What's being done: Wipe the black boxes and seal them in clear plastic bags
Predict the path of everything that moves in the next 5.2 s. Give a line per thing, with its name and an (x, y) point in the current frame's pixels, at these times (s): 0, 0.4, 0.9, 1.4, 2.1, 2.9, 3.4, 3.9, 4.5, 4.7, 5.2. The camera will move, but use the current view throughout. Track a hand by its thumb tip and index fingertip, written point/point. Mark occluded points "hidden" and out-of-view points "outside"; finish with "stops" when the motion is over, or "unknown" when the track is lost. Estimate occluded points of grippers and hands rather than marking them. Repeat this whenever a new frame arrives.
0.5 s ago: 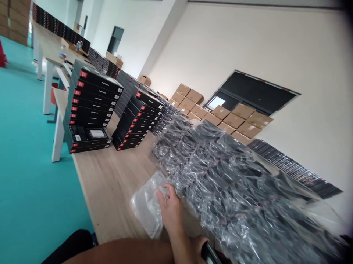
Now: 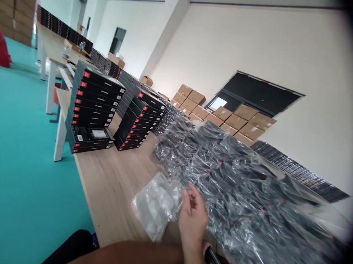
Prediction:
clear plastic bag: (170, 201) (180, 213) outside (222, 257) outside (220, 251) (216, 249) (218, 250) (220, 247) (225, 252) (225, 250)
right hand: (176, 192)/(175, 186) (190, 197)/(190, 200) outside outside/(226, 255) outside outside outside outside outside outside outside

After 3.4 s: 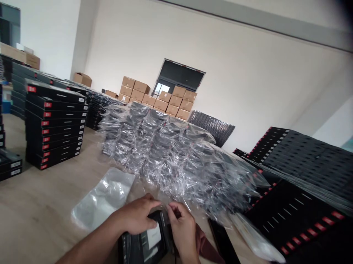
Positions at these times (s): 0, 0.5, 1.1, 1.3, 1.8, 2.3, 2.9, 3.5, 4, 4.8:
black product box: (146, 241) (146, 238) (147, 231) (149, 229) (148, 226) (148, 221) (158, 214) (161, 212) (162, 211) (175, 213)
clear plastic bag: (161, 198) (162, 197) (165, 195) (169, 196) (169, 195) (167, 193) (166, 192) (163, 204) (162, 207) (172, 217)
left hand: (155, 225)/(164, 205) (154, 222)/(155, 202) (153, 209)/(160, 198) (152, 205)/(158, 196) (151, 202)/(156, 195) (150, 196)/(154, 187) (156, 191)/(155, 188) (148, 219)/(150, 206) (146, 225)/(150, 211) (163, 238)/(165, 221)
right hand: (170, 204)/(169, 205) (172, 205)/(170, 206) (176, 209)/(172, 206) (176, 203)/(176, 213) (173, 204)/(174, 210) (170, 209)/(169, 212) (181, 199)/(176, 204) (161, 229)/(160, 207) (161, 231)/(159, 208) (189, 198)/(184, 199)

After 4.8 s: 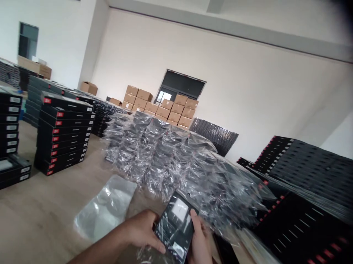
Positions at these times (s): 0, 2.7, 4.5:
dark red cloth: hidden (177, 228) (170, 214)
black product box: (10, 166) hidden (161, 252)
right hand: (191, 210)/(186, 210) (176, 206)/(181, 195) (177, 203)/(176, 192)

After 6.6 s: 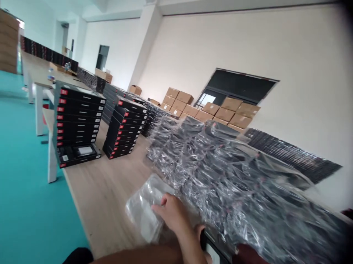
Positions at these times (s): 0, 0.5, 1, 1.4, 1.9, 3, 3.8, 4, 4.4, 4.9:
black product box: (216, 248) (212, 257) outside outside outside outside outside outside (192, 259) (191, 256)
clear plastic bag: (148, 207) (189, 214) (222, 263) (220, 260) (217, 252) (228, 255) (218, 242) (220, 241) (221, 237) (221, 234)
left hand: (202, 215)/(204, 212) (216, 258)/(220, 257) unknown
right hand: (155, 207)/(157, 208) (204, 208)/(199, 205) outside/(222, 246) (229, 261)/(227, 257) (215, 260)/(215, 258) outside (232, 263)/(227, 253) (228, 259)/outside (224, 260)/(222, 261) (229, 257)/(225, 257)

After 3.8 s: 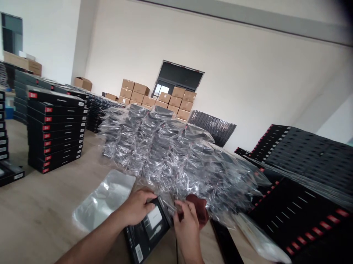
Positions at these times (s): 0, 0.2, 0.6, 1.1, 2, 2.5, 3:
black product box: (147, 230) (148, 231) (150, 224) (150, 222) (161, 214) (163, 212) (182, 215)
clear plastic bag: (164, 199) (167, 198) (167, 195) (166, 193) (165, 202) (164, 208) (176, 224)
left hand: (153, 206)/(160, 198) (153, 205)/(159, 197) (152, 197)/(155, 188) (150, 195)/(154, 187) (153, 216)/(156, 200) (147, 228)/(150, 214) (159, 228)/(160, 212)
right hand: (178, 209)/(174, 204) (176, 208)/(177, 216) (173, 210)/(172, 212) (174, 206)/(173, 208) (167, 220)/(167, 205) (164, 224)/(165, 205) (197, 203)/(194, 201)

